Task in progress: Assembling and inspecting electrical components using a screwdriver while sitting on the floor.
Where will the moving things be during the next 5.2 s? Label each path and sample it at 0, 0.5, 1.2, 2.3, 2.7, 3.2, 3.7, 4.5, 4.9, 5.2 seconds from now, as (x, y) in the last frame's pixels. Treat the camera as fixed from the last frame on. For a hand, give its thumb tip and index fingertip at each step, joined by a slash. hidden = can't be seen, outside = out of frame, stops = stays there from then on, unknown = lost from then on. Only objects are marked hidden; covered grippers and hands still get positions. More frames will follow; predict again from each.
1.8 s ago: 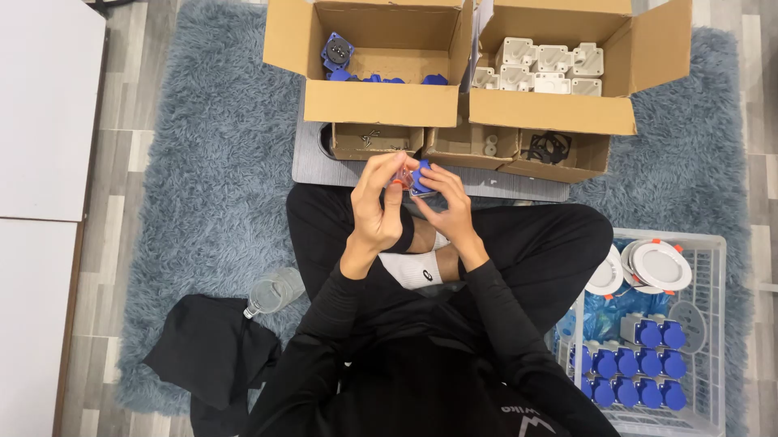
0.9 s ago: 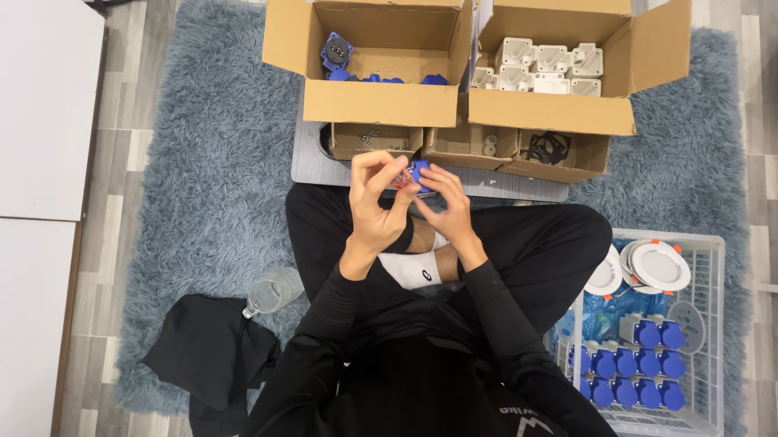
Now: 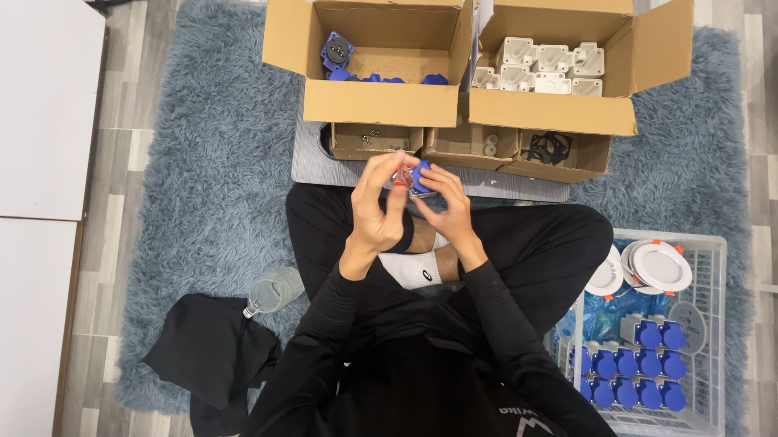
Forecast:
orange-handled screwdriver: (401, 177) (401, 178) (426, 266) (374, 295) (405, 277) stops
assembled blue and white socket: (422, 178) (422, 177) (424, 179) (447, 231) (435, 253) (434, 245) (436, 252) (438, 247) stops
left hand: (407, 185)/(408, 149) (416, 189)/(403, 148) (434, 282)/(442, 258) (420, 276)/(414, 268) (417, 233)/(432, 237) (433, 263)/(432, 225) (426, 240)/(429, 224) (434, 259)/(433, 229) (430, 252)/(426, 219) (429, 247)/(428, 220)
right hand: (411, 195)/(419, 179) (412, 195)/(419, 180) (413, 194)/(428, 168) (437, 250)/(459, 208) (427, 274)/(439, 235) (439, 261)/(441, 228) (434, 265)/(441, 234) (444, 251)/(445, 228) (439, 260)/(449, 219) (441, 257)/(447, 222)

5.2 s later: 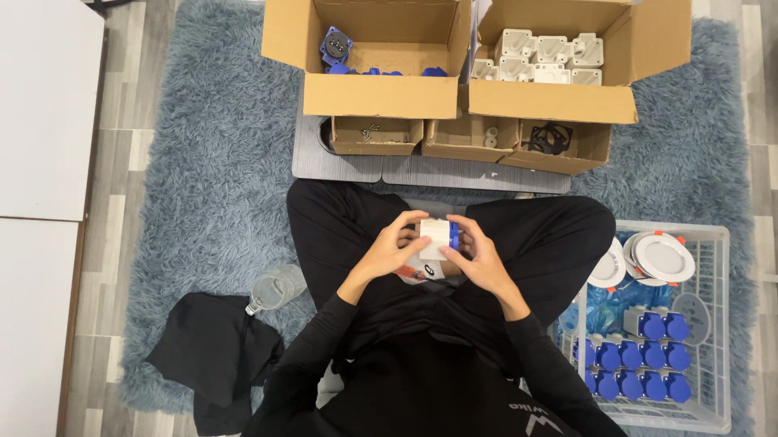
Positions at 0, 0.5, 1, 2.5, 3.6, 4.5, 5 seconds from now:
left hand: (429, 241)/(429, 215) (429, 248)/(430, 220) (429, 244)/(431, 219) (430, 256)/(428, 216) (436, 267)/(434, 221) (436, 263)/(435, 231) (435, 251)/(433, 220)

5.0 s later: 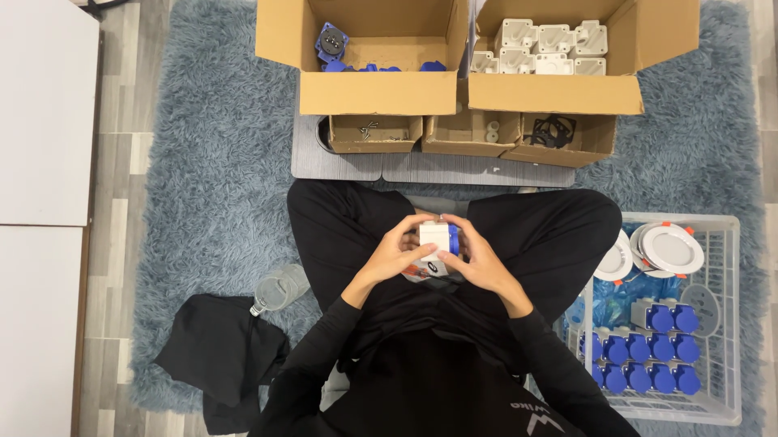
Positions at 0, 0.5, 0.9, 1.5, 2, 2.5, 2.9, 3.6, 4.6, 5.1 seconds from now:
assembled blue and white socket: (439, 238) (434, 242) (440, 233) (441, 232) (446, 238) (550, 238) (731, 254) (648, 345) (636, 327) (624, 310)
left hand: (436, 248)/(434, 216) (431, 236)/(436, 223) (441, 258)/(435, 217) (442, 252)/(439, 219) (446, 256)/(445, 225) (457, 259)/(457, 232) (443, 235)/(443, 215) (447, 256)/(454, 239) (367, 41)/(353, 24) (336, 62)/(333, 34)
right hand: (439, 257)/(443, 218) (436, 261)/(435, 229) (442, 247)/(447, 216) (447, 246)/(449, 217) (463, 237)/(455, 216) (533, 260)/(557, 230) (721, 260)/(755, 246) (630, 345)/(646, 330) (617, 289)/(640, 280) (578, 194)/(594, 178)

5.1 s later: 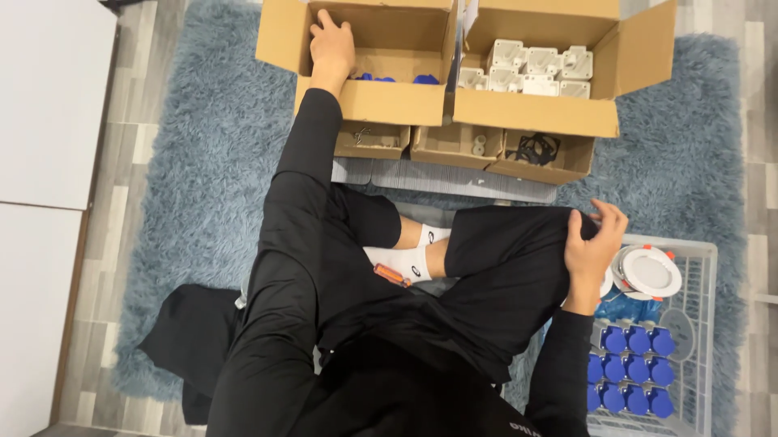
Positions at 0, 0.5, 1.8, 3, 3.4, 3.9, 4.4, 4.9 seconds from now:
blue socket insert with black core: hidden (373, 50) (429, 202) (429, 197) (432, 189) stops
black rubber gasket: hidden hidden hidden (509, 189) (465, 201) (453, 217) (449, 205) (450, 206)
left hand: (341, 59)/(340, 31) (388, 61)/(371, 28) (444, 216)/(437, 186) (440, 214)/(431, 183) (444, 221)/(444, 199) (437, 217)/(442, 221) (434, 214)/(438, 214) (433, 214)/(438, 215)
right hand: (575, 214)/(592, 199) (584, 190)/(588, 179) (530, 160)/(547, 164) (528, 195)/(524, 187) (479, 207)/(480, 199) (465, 216)/(472, 195) (461, 217)/(464, 208) (461, 216)/(461, 215)

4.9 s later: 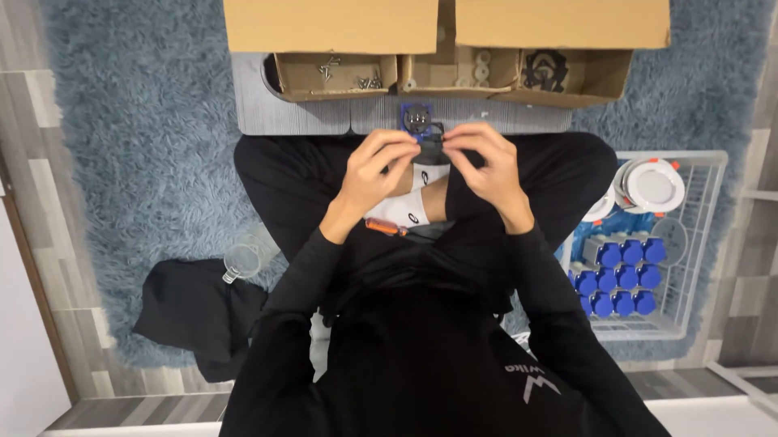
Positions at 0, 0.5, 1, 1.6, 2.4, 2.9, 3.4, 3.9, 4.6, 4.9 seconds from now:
blue socket insert with black core: (417, 119) (417, 119) (418, 130) (417, 133) (417, 138) (415, 140) (411, 150) (402, 174) (395, 166) (388, 157)
black rubber gasket: (432, 136) (419, 123) (417, 125) (417, 128) (417, 137) (414, 137) (409, 144) (406, 161) (399, 155) (390, 146)
white plastic socket housing: outside outside outside outside hidden hidden hidden outside (555, 93) (453, 160)
left hand: (413, 148)/(418, 149) (404, 134)/(410, 134) (402, 134)/(409, 135) (406, 138)/(409, 139) (426, 163)/(405, 129) (423, 163)/(394, 116) (416, 167)/(400, 125) (410, 189)/(396, 146) (410, 180)/(397, 130) (400, 175)/(378, 124)
right hand: (445, 146)/(444, 145) (437, 132)/(433, 131) (435, 132)/(430, 130) (431, 137)/(429, 135) (432, 145)/(428, 144) (435, 154)/(428, 148) (479, 88)/(472, 85) outside (589, 72)/(546, 63) (484, 166)/(449, 136)

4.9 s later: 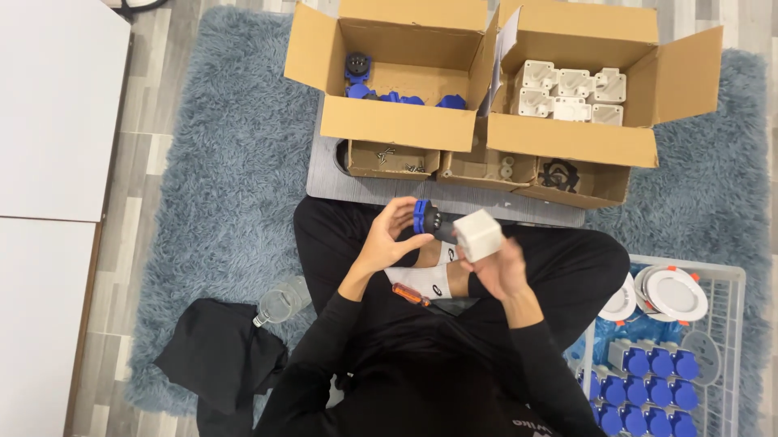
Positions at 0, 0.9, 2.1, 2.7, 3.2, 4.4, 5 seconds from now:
blue socket insert with black core: (425, 217) (449, 239) (452, 240) (446, 241) (435, 237) (423, 230) (422, 229)
white plastic socket housing: (478, 235) (445, 242) (449, 241) (446, 230) (439, 225) (431, 219) (430, 219)
left hand: (432, 241)/(419, 199) (450, 258)/(447, 223) (450, 258)/(452, 225) (453, 247)/(451, 212) (449, 242)/(445, 211) (435, 226)/(434, 204) (435, 226)/(433, 205)
right hand: (504, 242)/(476, 217) (443, 260)/(453, 223) (448, 256)/(457, 220) (445, 254)/(450, 222) (451, 246)/(447, 218) (457, 155)/(467, 168) (468, 142)/(488, 150)

